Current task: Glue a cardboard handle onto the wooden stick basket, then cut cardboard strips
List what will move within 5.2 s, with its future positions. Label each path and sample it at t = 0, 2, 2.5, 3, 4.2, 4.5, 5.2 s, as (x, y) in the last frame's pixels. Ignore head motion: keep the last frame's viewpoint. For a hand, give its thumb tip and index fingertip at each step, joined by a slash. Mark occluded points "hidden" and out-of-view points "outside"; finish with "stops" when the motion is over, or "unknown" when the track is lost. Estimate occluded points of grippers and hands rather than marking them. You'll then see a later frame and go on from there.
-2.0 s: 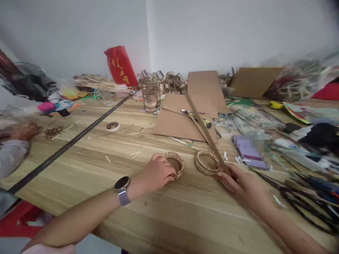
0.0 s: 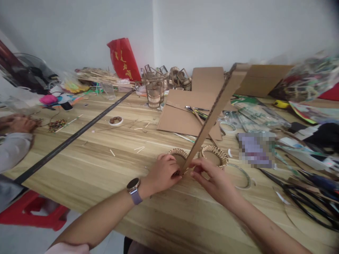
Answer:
long cardboard strip: (213, 119) (181, 126) (185, 127) (180, 118) (192, 117) (190, 116) (161, 120)
round wooden stick basket: (178, 161) (177, 161) (177, 158) (175, 154) stops
blue hot glue gun: hidden hidden (268, 182) (226, 172) (216, 174) (216, 174) (214, 178)
left hand: (182, 177)/(178, 175) (178, 174)/(178, 174) (178, 171)/(177, 171) (178, 167)/(176, 167) (179, 167)/(179, 165) (179, 167)/(180, 163) (154, 141)/(154, 146)

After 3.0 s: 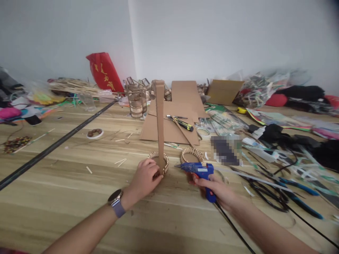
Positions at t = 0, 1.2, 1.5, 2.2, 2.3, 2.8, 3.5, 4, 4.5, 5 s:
long cardboard strip: (160, 127) (171, 125) (169, 125) (143, 130) (143, 138) (133, 144) stops
blue hot glue gun: (202, 174) (194, 177) (195, 178) (192, 181) (192, 181) (185, 182) stops
left hand: (161, 176)/(159, 176) (162, 175)/(161, 174) (161, 175)/(162, 172) (136, 151)/(136, 157) (138, 152)/(137, 151) (158, 175)/(161, 174) (158, 176)/(157, 177) stops
right hand: (194, 179)/(195, 180) (186, 181)/(188, 184) (186, 182)/(188, 185) (182, 189)/(185, 190) (182, 190)/(183, 189) (177, 187)/(175, 182) (178, 187)/(178, 187) stops

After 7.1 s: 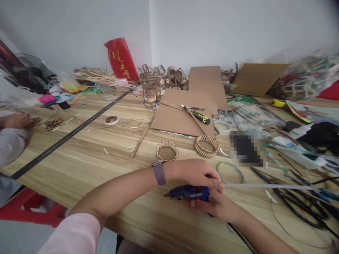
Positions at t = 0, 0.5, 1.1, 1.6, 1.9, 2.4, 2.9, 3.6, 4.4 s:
blue hot glue gun: (193, 193) (193, 195) (200, 190) (205, 180) (204, 181) (207, 180) stops
left hand: (223, 190)/(217, 193) (222, 190)/(210, 194) (178, 166)/(179, 156) (168, 168)/(166, 166) (169, 167)/(167, 164) (172, 163)/(165, 166) stops
right hand: (189, 204)/(188, 205) (191, 206)/(187, 205) (194, 199)/(195, 203) (196, 185)/(197, 193) (195, 185)/(196, 190) (197, 182)/(197, 187) (197, 180)/(200, 191) (197, 178)/(204, 193) (197, 179)/(202, 191)

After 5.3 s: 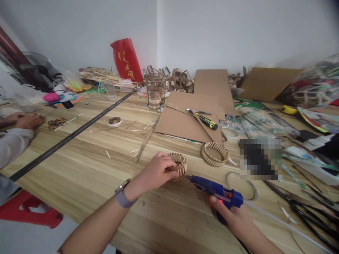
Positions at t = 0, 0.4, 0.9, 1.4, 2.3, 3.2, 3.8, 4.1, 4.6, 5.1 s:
left hand: (180, 174)/(172, 177) (181, 176)/(175, 179) (181, 177)/(175, 179) (181, 177)/(174, 179) (181, 177)/(173, 179) (181, 179)/(180, 175) stops
right hand: (209, 195)/(216, 210) (208, 193)/(214, 209) (208, 193)/(214, 210) (208, 194)/(216, 211) (207, 194)/(217, 212) (210, 194)/(209, 203) (209, 194)/(212, 207) (209, 193)/(214, 209) (208, 193)/(214, 205) (209, 192)/(216, 208)

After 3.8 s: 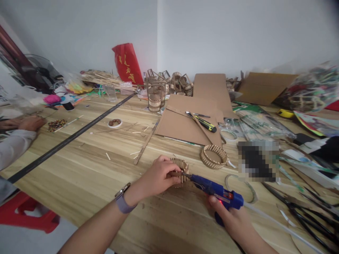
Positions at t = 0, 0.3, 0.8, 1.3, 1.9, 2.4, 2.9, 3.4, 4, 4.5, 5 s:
long cardboard strip: (148, 140) (148, 140) (148, 140) (148, 140) (148, 140) (148, 140) (151, 133) (142, 120) (251, 99) (191, 119) (198, 120)
round wooden stick basket: (178, 171) (178, 171) (178, 172) (177, 171) (176, 171) (168, 158) stops
blue hot glue gun: (219, 193) (219, 193) (220, 193) (220, 193) (219, 193) (218, 183) (211, 191) (208, 205) stops
left hand: (181, 182)/(181, 177) (181, 182)/(181, 176) (181, 182)/(180, 177) (181, 182)/(181, 177) (182, 181)/(180, 177) (172, 170)/(173, 169) (142, 155)/(140, 156) (125, 148)/(125, 158) (163, 172)/(163, 165) (163, 170)/(166, 171) (163, 170)/(168, 169)
right hand: (209, 196)/(211, 210) (208, 195)/(214, 211) (208, 195)/(213, 207) (208, 194)/(216, 211) (206, 195)/(207, 200) (210, 180)/(208, 196) (222, 208)/(211, 190) (224, 195)/(223, 197) (187, 170)/(185, 173) (173, 169)/(169, 169) (173, 167)/(167, 168)

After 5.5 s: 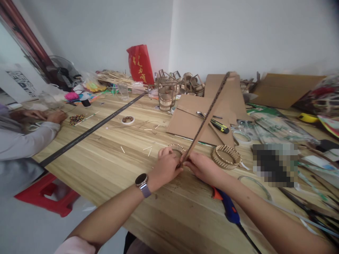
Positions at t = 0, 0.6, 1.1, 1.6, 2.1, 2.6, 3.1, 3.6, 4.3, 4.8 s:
long cardboard strip: (207, 119) (206, 118) (199, 117) (153, 107) (124, 110) (119, 139) (128, 174) (128, 180) stops
round wooden stick basket: (176, 156) (175, 155) (175, 155) (177, 153) (181, 156) (185, 161) (187, 166) stops
blue hot glue gun: (224, 199) (224, 199) (224, 199) (222, 189) (235, 179) (241, 189) (232, 192) (231, 193) (231, 194) (232, 195)
left hand: (183, 169)/(180, 167) (182, 168)/(180, 167) (183, 167)/(180, 165) (179, 164)/(180, 164) (181, 171)/(176, 168) (187, 178)/(183, 176) (188, 179)/(187, 180) (191, 183)/(189, 181) stops
right hand: (185, 163)/(180, 164) (186, 162)/(181, 163) (185, 162)/(182, 160) (228, 200)/(238, 215) (243, 199)/(236, 194) (240, 200)/(225, 201) (219, 195)/(219, 210) (217, 196)/(218, 210) (215, 197)/(218, 209) (214, 200)/(218, 210)

